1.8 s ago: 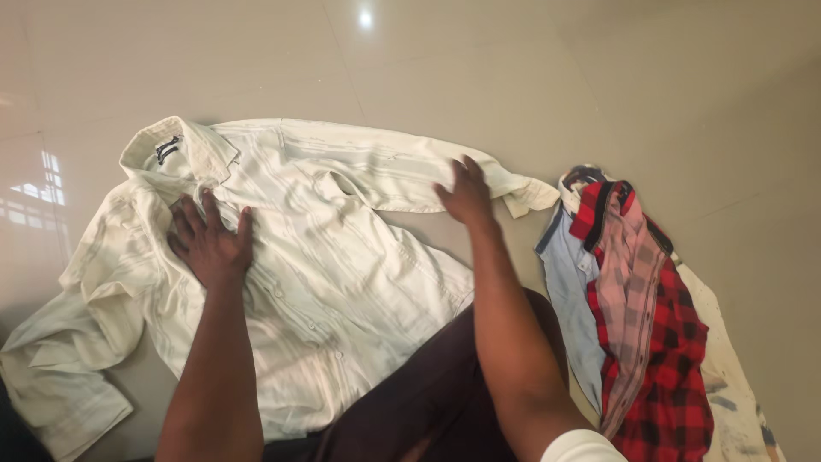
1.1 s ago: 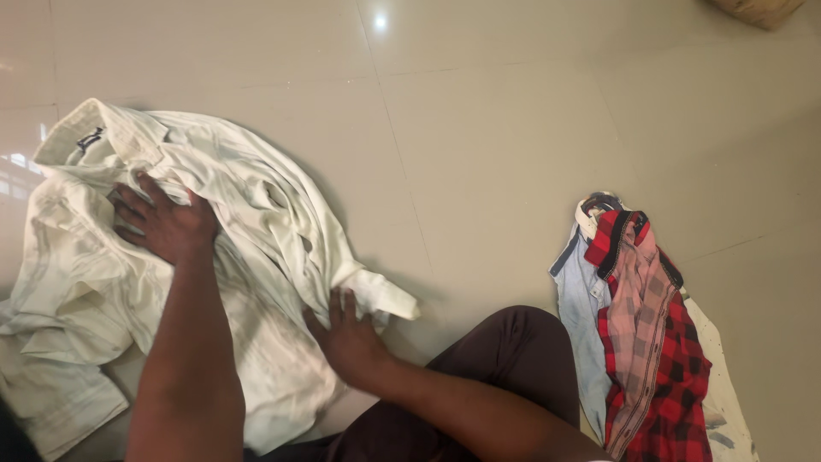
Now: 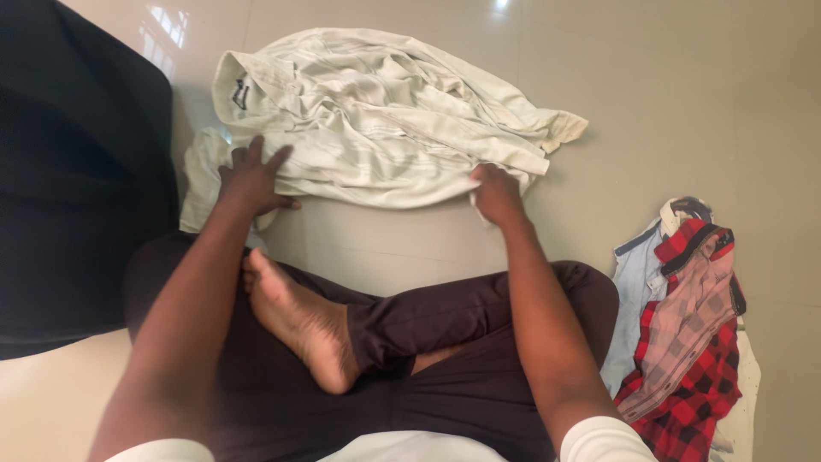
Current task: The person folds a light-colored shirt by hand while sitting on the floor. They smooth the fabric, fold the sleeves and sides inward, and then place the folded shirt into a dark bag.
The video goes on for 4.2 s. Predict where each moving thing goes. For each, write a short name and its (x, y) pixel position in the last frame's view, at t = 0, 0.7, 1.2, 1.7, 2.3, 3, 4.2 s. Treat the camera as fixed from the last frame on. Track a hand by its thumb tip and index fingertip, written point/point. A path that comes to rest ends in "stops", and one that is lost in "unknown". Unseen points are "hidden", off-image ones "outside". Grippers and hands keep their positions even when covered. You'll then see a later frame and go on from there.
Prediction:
white striped long-sleeved shirt: (372, 122) (329, 232) (393, 99) (387, 107) (388, 93) (402, 123) (402, 137)
left hand: (288, 206)/(286, 149) (157, 73)/(162, 60) (332, 133)/(305, 81) (333, 169)/(325, 145) (353, 248)/(351, 251) (336, 183)/(320, 188) (283, 139)/(272, 121)
right hand: (479, 190)/(479, 175) (471, 277)/(455, 253) (463, 160)/(486, 129) (499, 152)/(508, 141) (497, 142)/(499, 127) (521, 169)/(546, 168) (603, 139)/(611, 132)

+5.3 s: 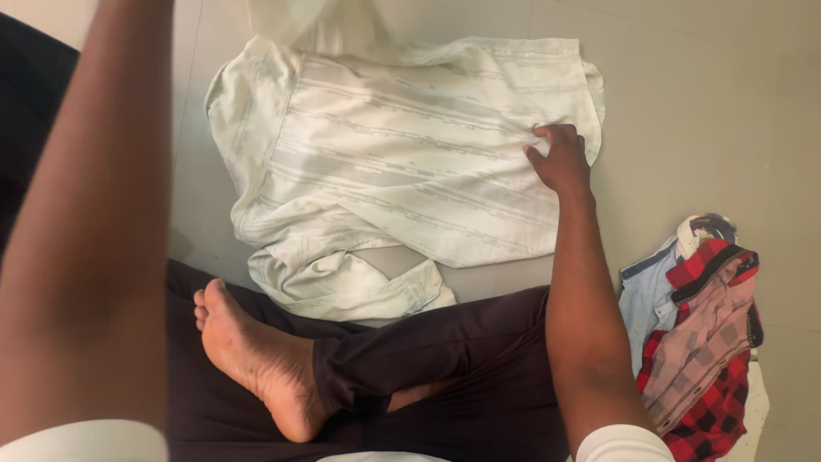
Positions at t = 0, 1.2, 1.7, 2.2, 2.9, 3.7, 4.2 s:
white striped long-sleeved shirt: (398, 154) (408, 146) (394, 119) (449, 137) (396, 136) (408, 130) (394, 135)
left hand: (240, 65)/(213, 14) (471, 63)/(471, 64) unknown
right hand: (525, 153)/(538, 137) (607, 143)/(603, 143) (586, 145)/(595, 147) (590, 155)/(602, 144) (577, 189)/(588, 194) (597, 180)/(594, 166) (565, 190)/(573, 185)

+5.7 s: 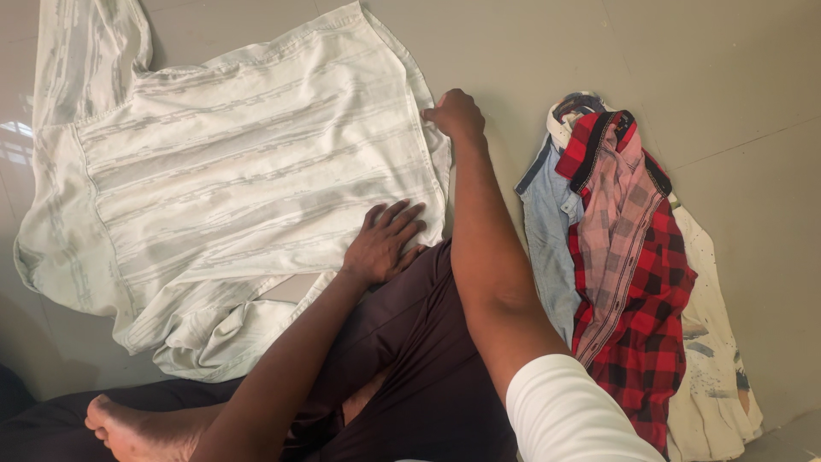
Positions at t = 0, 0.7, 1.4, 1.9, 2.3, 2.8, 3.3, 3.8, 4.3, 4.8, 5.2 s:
white striped long-sleeved shirt: (237, 177) (236, 178) (247, 176) (242, 158) (252, 167) (231, 157) (231, 166) (229, 148) (227, 163) (238, 173) (233, 171)
left hand: (423, 248)/(421, 225) (421, 249)/(425, 225) (235, 175)/(201, 148) (120, 191)/(59, 170) (113, 130)/(75, 116) (98, 106)/(44, 87) (127, 289)/(125, 308) (140, 273)/(144, 257) (171, 304)/(145, 269) (177, 327)/(169, 288) (160, 320)/(142, 334)
right hand: (425, 113)/(440, 111) (436, 95)/(441, 91) (415, 86)/(418, 71) (379, 94)/(392, 59) (376, 87)/(390, 56) (370, 83)/(379, 55) (445, 175)/(461, 173) (453, 145)/(454, 142) (444, 177)/(445, 168) (447, 194)/(457, 194) (467, 183)/(475, 191)

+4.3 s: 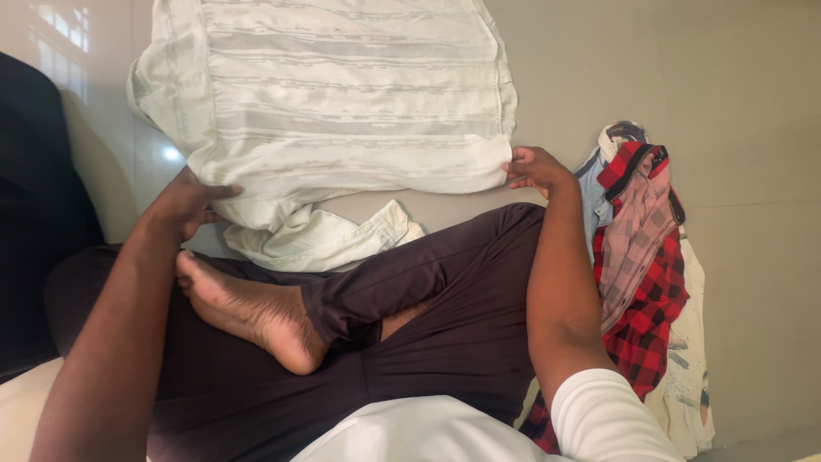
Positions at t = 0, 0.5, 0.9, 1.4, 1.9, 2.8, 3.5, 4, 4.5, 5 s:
white striped long-sleeved shirt: (327, 87) (333, 99) (325, 98) (311, 98) (317, 43) (336, 56) (352, 83) (348, 84) stops
left hand: (240, 194)/(220, 159) (237, 218)/(232, 185) (214, 211)/(192, 219) (234, 88)/(206, 47) unknown
right hand: (502, 164)/(502, 158) (500, 179)/(507, 184) (519, 177)/(522, 188) (447, 95)/(459, 64) outside (528, 136)/(532, 136) (688, 64)/(695, 45) (476, 168)/(489, 154) (542, 98)/(577, 89) (472, 170)/(490, 122)

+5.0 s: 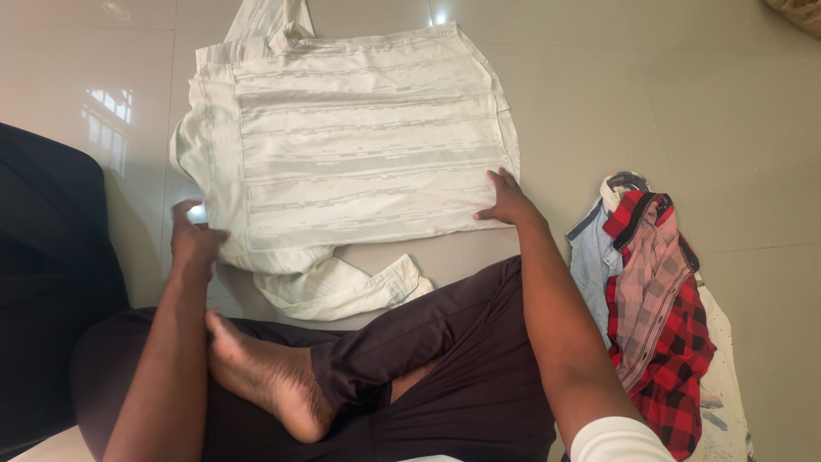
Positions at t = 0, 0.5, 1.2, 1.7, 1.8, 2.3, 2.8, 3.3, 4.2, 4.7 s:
left hand: (227, 231)/(205, 212) (232, 222)/(213, 197) (234, 221)/(198, 225) (245, 243)/(225, 248) (242, 233)/(231, 237) (249, 240)/(232, 210) (248, 264)/(263, 232) (233, 243)/(241, 223) (213, 251)/(236, 232) (227, 253)/(237, 229)
right hand: (475, 218)/(490, 171) (474, 211)/(491, 172) (467, 204)/(476, 179) (422, 249)/(430, 224) (427, 247)/(433, 227) (495, 213)/(487, 208) (508, 218)/(502, 213) (511, 214)/(507, 209) (507, 228)/(508, 221) (541, 209)/(532, 207)

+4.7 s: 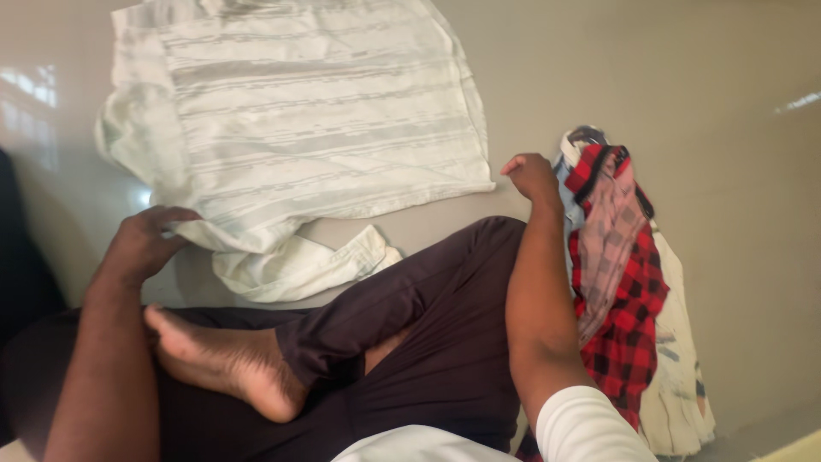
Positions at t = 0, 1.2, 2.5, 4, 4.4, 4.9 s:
white striped long-sleeved shirt: (301, 113) (295, 116) (301, 108) (274, 111) (265, 98) (274, 99)
left hand: (185, 242)/(194, 215) (187, 245)/(195, 229) (168, 246)/(173, 233) (162, 158)/(159, 159) (148, 169)/(116, 165) (154, 202)/(133, 201)
right hand: (512, 175)/(503, 173) (492, 187)/(495, 185) (504, 185)/(513, 180) (396, 16)/(382, 14) (485, 138)/(480, 136) (457, 126)/(466, 119)

